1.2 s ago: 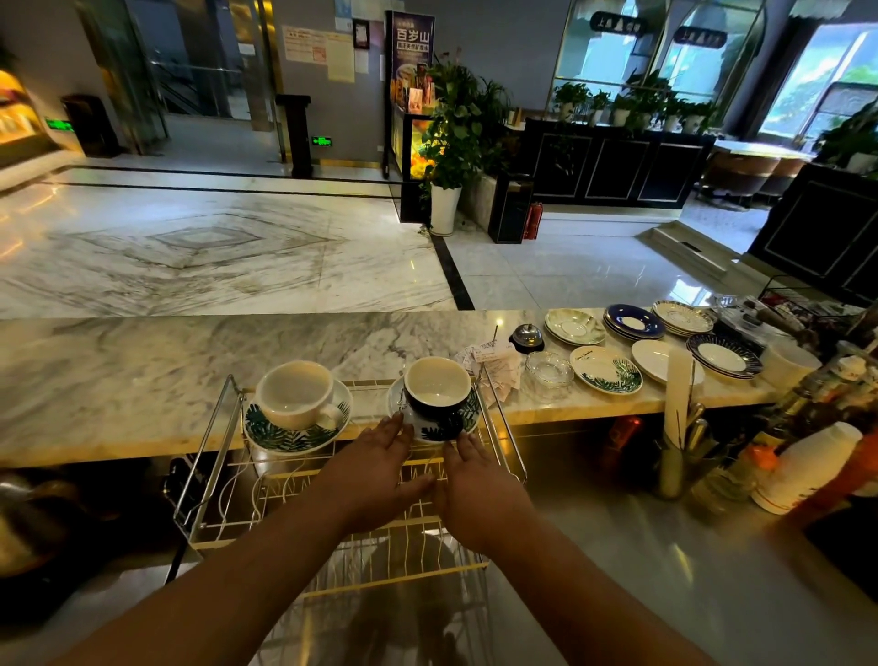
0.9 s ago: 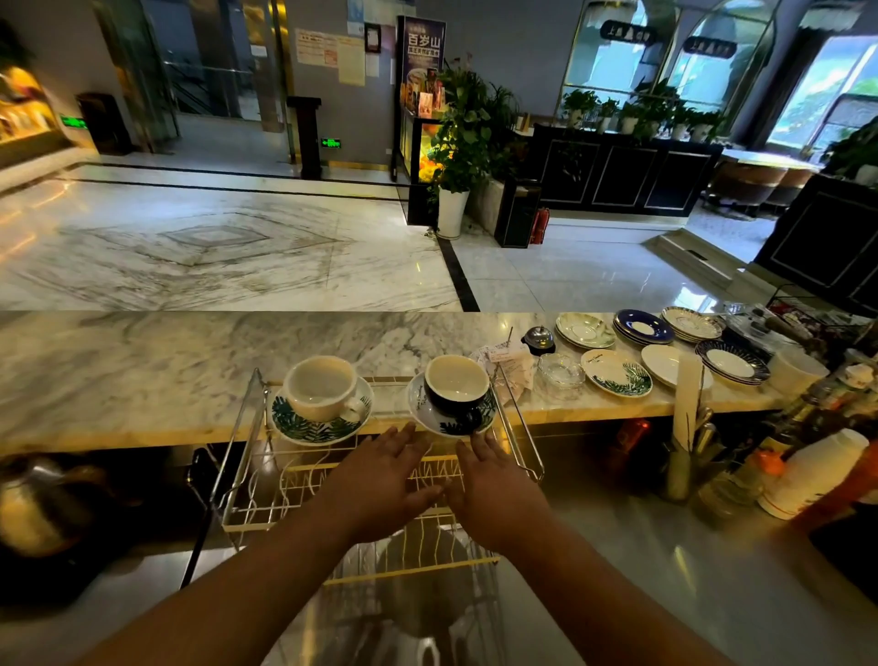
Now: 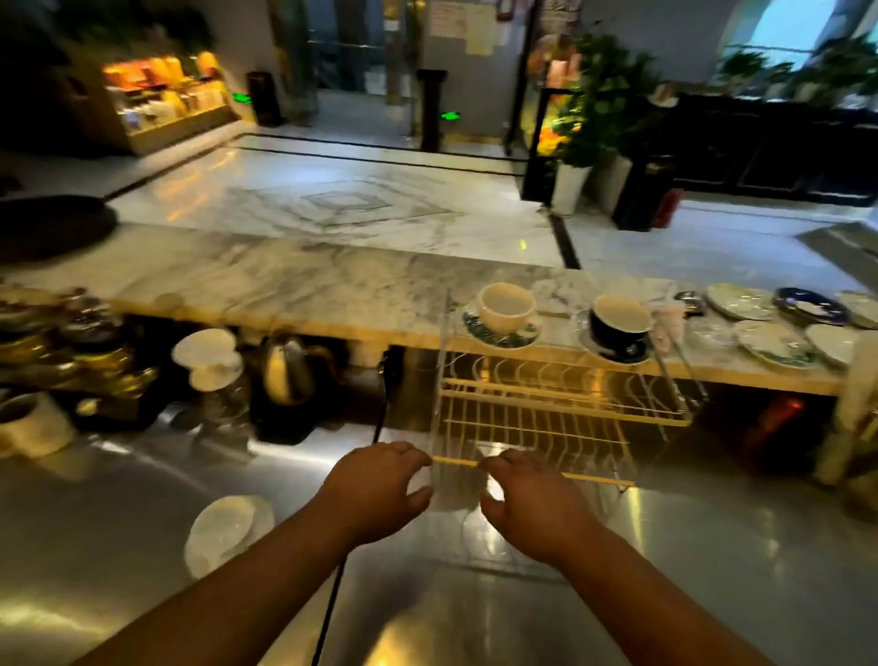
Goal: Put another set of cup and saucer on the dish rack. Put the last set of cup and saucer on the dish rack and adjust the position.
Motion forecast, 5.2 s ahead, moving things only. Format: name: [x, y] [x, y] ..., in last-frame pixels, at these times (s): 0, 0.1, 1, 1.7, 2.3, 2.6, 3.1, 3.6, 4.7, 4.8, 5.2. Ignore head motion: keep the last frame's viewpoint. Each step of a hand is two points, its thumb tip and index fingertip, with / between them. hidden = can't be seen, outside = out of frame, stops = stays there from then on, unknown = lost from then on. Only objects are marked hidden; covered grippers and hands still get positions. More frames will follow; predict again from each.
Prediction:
white cup and saucer: [228, 536] [228, 536] [228, 536] [226, 540] [299, 466] [378, 444] [522, 418] [562, 389] [561, 372] stops
left hand: [428, 493]/[424, 459] [387, 520]/[379, 484] [155, 574]/[153, 531] [189, 551]/[195, 523] [246, 482]/[257, 451] [337, 462]/[341, 431] [477, 428]/[486, 402] [523, 387]/[530, 364] [549, 390]/[530, 365] [552, 393]/[534, 369] [553, 390]/[535, 361]
right hand: [476, 496]/[474, 469] [445, 513]/[441, 488] [239, 556]/[247, 531] [242, 526]/[247, 513] [339, 463]/[331, 443] [428, 445]/[420, 426] [570, 425]/[561, 407] [609, 401]/[601, 384] [608, 386]/[604, 365] [598, 399]/[596, 370] [589, 401]/[591, 366]

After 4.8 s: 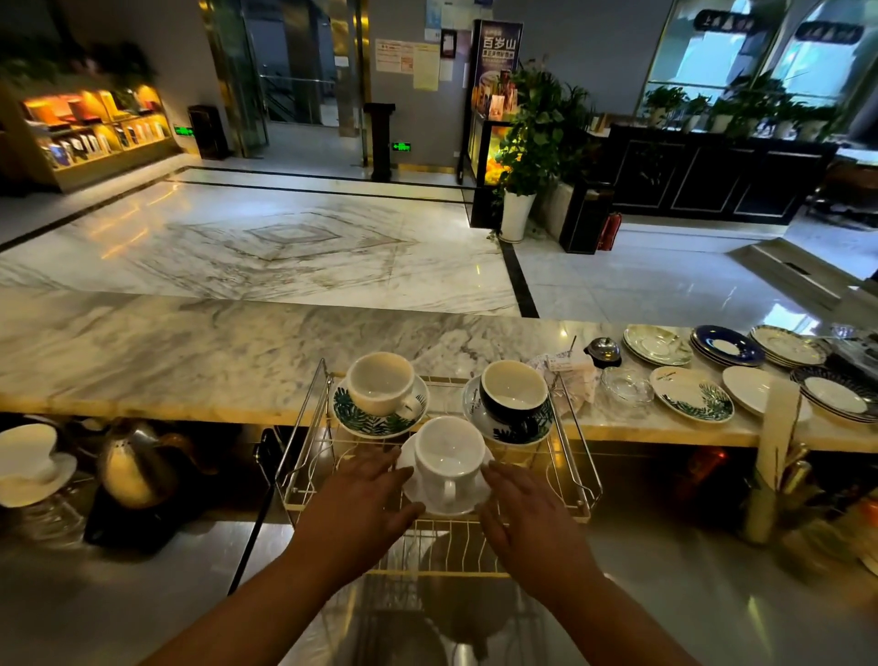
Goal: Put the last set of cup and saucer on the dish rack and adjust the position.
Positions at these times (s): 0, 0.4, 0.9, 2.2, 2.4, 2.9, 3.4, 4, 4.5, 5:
left hand: [422, 502]/[411, 464] [425, 496]/[412, 453] [433, 463]/[417, 419] [420, 388]/[374, 360] [414, 393]/[375, 361] [404, 401]/[389, 347] [398, 420]/[369, 412] [385, 414]/[374, 434] [405, 393]/[368, 360] [409, 394]/[373, 358]
right hand: [478, 507]/[481, 463] [469, 507]/[477, 456] [464, 474]/[477, 423] [489, 408]/[511, 359] [483, 402]/[517, 361] [481, 403]/[517, 360] [505, 423]/[525, 417] [512, 423]/[514, 430] [497, 390]/[526, 347] [487, 399]/[517, 348]

